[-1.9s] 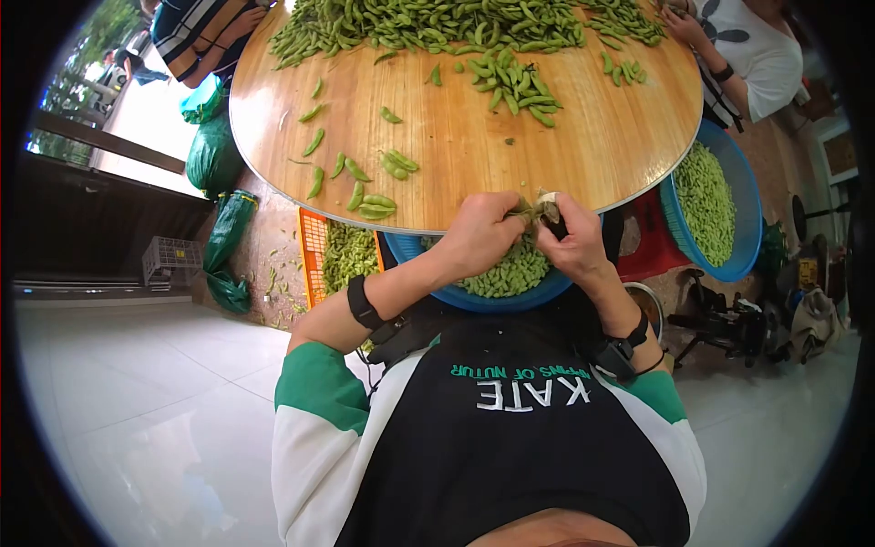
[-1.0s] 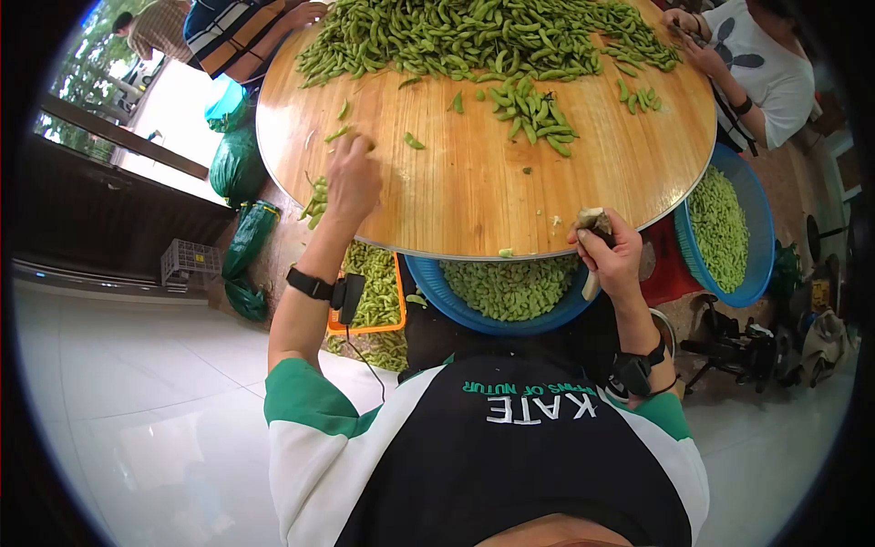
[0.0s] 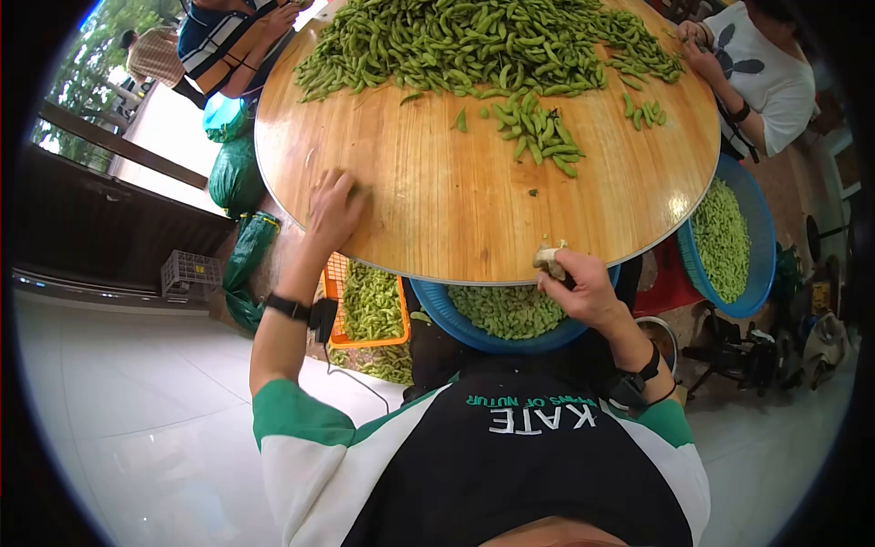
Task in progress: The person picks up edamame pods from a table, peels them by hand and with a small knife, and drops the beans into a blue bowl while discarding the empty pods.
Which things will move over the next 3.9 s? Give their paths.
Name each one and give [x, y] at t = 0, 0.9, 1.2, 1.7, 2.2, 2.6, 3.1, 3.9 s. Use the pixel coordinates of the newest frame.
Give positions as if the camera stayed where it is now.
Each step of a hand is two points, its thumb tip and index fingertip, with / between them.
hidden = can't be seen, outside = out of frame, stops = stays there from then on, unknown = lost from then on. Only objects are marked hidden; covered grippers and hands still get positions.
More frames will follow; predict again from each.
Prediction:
small knife with cream handle: [561, 275] [582, 276] [570, 289] [569, 301] [576, 310] [571, 324] [572, 309] [581, 290]
green edamame pod: [461, 120] [461, 133] [543, 218] [546, 238] [552, 250] [548, 250] [547, 259] [538, 286]
left hand: [368, 192]/[351, 188] [467, 143]/[467, 135] [537, 230]/[537, 226] [538, 241]/[538, 239] [538, 253]/[545, 251] [533, 257]/[533, 250] [536, 250]/[547, 253] [525, 291]/[522, 279]
right hand: [540, 282]/[540, 268] [574, 240]/[562, 216] [564, 246]/[547, 218] [557, 265]/[541, 234] [563, 271]/[546, 249] [568, 268]/[547, 244] [559, 273]/[549, 251] [553, 288]/[557, 270]

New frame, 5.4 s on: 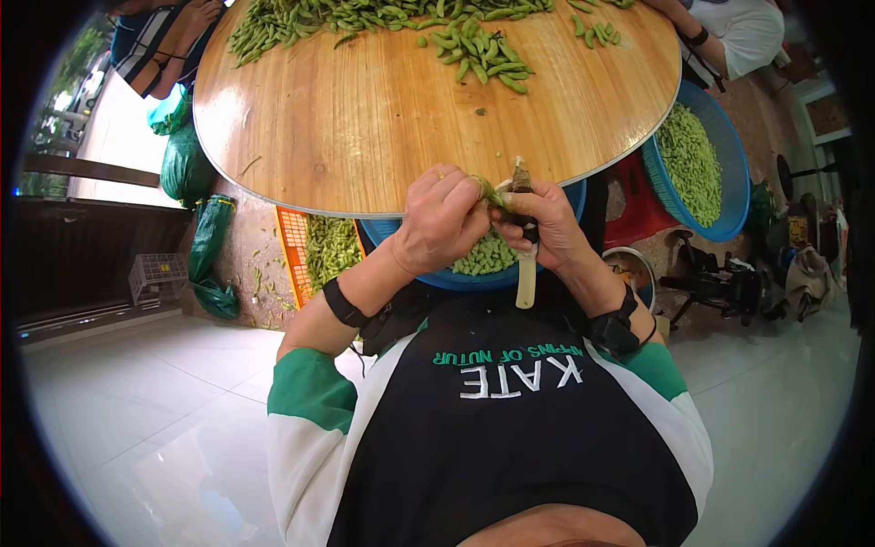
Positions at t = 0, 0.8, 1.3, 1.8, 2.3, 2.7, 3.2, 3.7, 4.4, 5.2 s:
small knife with cream handle: [526, 238] [525, 229] [547, 211] [571, 185] [568, 184] [567, 186] [560, 187] [537, 219] [537, 224] [550, 202]
green edamame pod: [495, 198] [491, 192] [272, 178] stops
green edamame pod: hidden hidden hidden hidden hidden hidden [446, 70] [505, 137] [503, 145] [509, 171]
left hand: [476, 203]/[476, 202] [476, 205]/[476, 203] [375, 232]/[378, 214] [486, 234]/[467, 226] [315, 278]/[316, 279] [421, 63]/[427, 54] [449, 88]/[440, 76] [485, 148]/[491, 144] [491, 158]/[491, 150] [497, 193]/[486, 186]
right hand: [508, 194]/[502, 202] [504, 206]/[497, 197] [519, 202]/[508, 194] [562, 139]/[555, 132] [554, 139]/[545, 133] [558, 137]/[546, 128] [554, 136]/[536, 117] [529, 162]/[498, 143] [530, 157]/[505, 138] [515, 182]/[521, 156]

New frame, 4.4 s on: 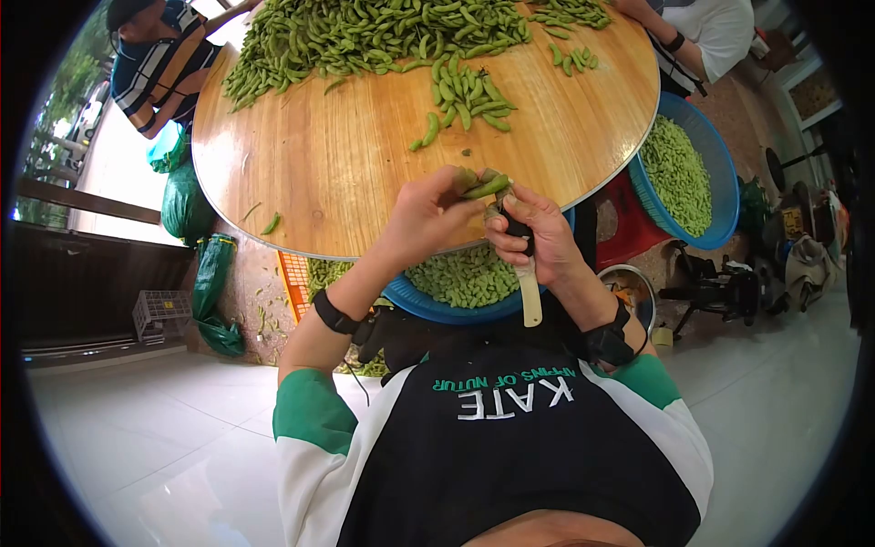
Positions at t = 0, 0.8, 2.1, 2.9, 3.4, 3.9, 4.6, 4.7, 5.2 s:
small knife with cream handle: [524, 260] [535, 237] [527, 253] [522, 261] [520, 266] [520, 271] [526, 263] stops
green edamame pod: [487, 187] [494, 211] [484, 239] [485, 244] [489, 245] [486, 240] hidden hidden hidden
green edamame pod: [432, 130] [432, 130] [432, 130] [432, 130] [432, 130] [432, 130] [433, 124] [431, 127] [485, 190]
left hand: [477, 201]/[476, 193] [484, 233]/[473, 228] [481, 245]/[478, 251] [487, 258]/[466, 248] [481, 263]/[465, 255] [474, 262]/[462, 257] [432, 132]/[423, 126] [431, 135]/[422, 128] [478, 211]/[475, 203]
right hand: [512, 196]/[489, 180] [500, 221]/[505, 195] [499, 245]/[493, 229] [492, 246]/[494, 233] [492, 250]/[488, 236] [492, 257]/[487, 246] [506, 230]/[488, 223] [512, 224]/[493, 215] [505, 215]/[479, 189]

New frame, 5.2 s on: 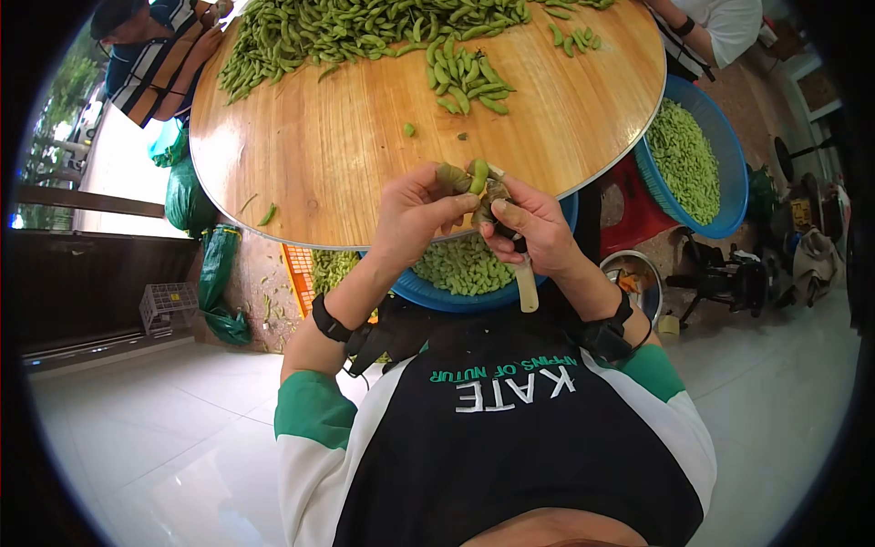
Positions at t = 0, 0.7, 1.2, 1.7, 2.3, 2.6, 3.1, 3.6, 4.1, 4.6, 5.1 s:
small knife with cream handle: [518, 250] [516, 261] [519, 271] [518, 259] [525, 255] [526, 252] [521, 259] [519, 260] [517, 250] [519, 241] [531, 250]
green edamame pod: [479, 176] [479, 191] [480, 194] [474, 210] [487, 207] [481, 209] [477, 209] [470, 211] [474, 212] [352, 270] hidden
left hand: [471, 199]/[468, 190] [462, 200]/[457, 187] [467, 211]/[457, 196] [462, 201]/[474, 203] [481, 214]/[481, 183] [476, 209]/[477, 180] [477, 215]/[483, 199] [473, 212]/[477, 195] [474, 209]/[479, 207] [362, 282]/[356, 265] [401, 127]/[406, 118]
right hand: [500, 202]/[473, 175] [495, 215]/[473, 197] [501, 210]/[474, 189] [495, 228]/[476, 215] [503, 229]/[488, 201] [501, 232]/[488, 198] [502, 228]/[478, 204] [498, 233]/[478, 205] [493, 232]/[478, 201] [497, 249]/[486, 230] [512, 228]/[496, 204]

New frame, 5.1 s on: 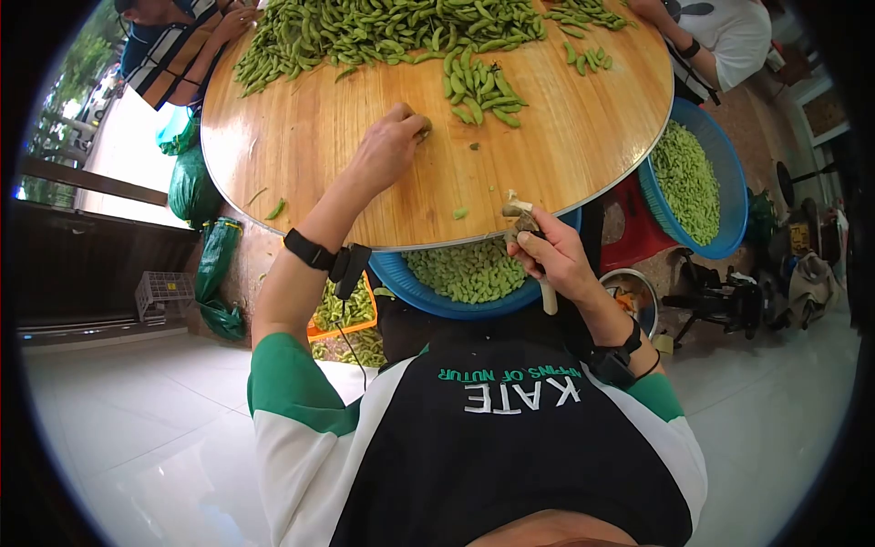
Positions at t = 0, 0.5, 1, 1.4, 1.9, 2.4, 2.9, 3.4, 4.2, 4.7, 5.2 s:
small knife with cream handle: [536, 260] [520, 248] [519, 254] [521, 260] [522, 259] [518, 252] [515, 236] [518, 255] [528, 260] [514, 266] [525, 240]
short edamame pod: [424, 133] [490, 197] [484, 206] [491, 203] [492, 212] [493, 222] [483, 231] [484, 251] [486, 241] [470, 248] hidden
left hand: [416, 133]/[422, 124] [484, 206]/[487, 199] [481, 217]/[482, 211] [483, 209]/[485, 206] [481, 212]/[486, 207] [480, 226]/[491, 223] [475, 228]/[476, 231] [476, 261]/[474, 266] [475, 260]/[475, 245] [464, 268]/[462, 257] [456, 157]/[440, 159]
right hand: [519, 237]/[505, 213] [500, 229]/[485, 211] [497, 233]/[481, 226] [502, 227]/[482, 213] [509, 236]/[483, 207] [499, 237]/[481, 212] [494, 245]/[480, 216] [500, 263]/[498, 245] [500, 246]/[498, 244] [483, 255]/[481, 249] [498, 255]/[491, 246]

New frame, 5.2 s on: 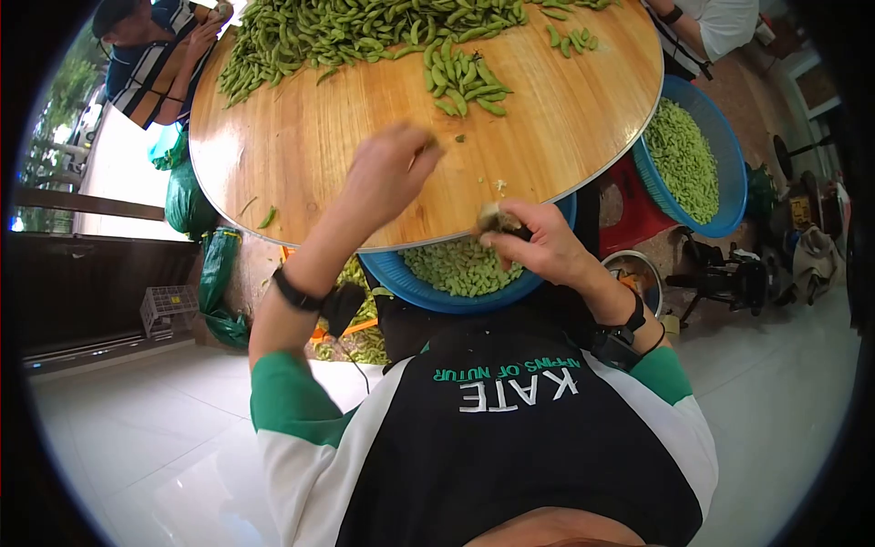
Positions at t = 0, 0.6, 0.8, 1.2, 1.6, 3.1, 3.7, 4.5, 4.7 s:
small knife with cream handle: [515, 231] [520, 225] [520, 242] [515, 249] [521, 255] [505, 216] [493, 222] [511, 238] [523, 235]
green edamame pod: hidden [463, 145] [478, 170] [474, 180] [479, 190] [482, 212] [470, 223] hidden hidden
left hand: [439, 151]/[423, 155] [460, 166]/[452, 155] [475, 188]/[470, 177] [471, 194]/[465, 187] [463, 201]/[466, 187] [473, 228]/[466, 208] [464, 240]/[451, 223] [408, 112]/[418, 100] [417, 118]/[419, 108]
right hand: [489, 248]/[482, 240] [491, 200]/[481, 195] [502, 189]/[479, 187] [498, 202]/[471, 189] [503, 206]/[473, 193] [486, 230]/[490, 201] [483, 232]/[483, 215] [482, 239]/[475, 231] [492, 228]/[480, 218]

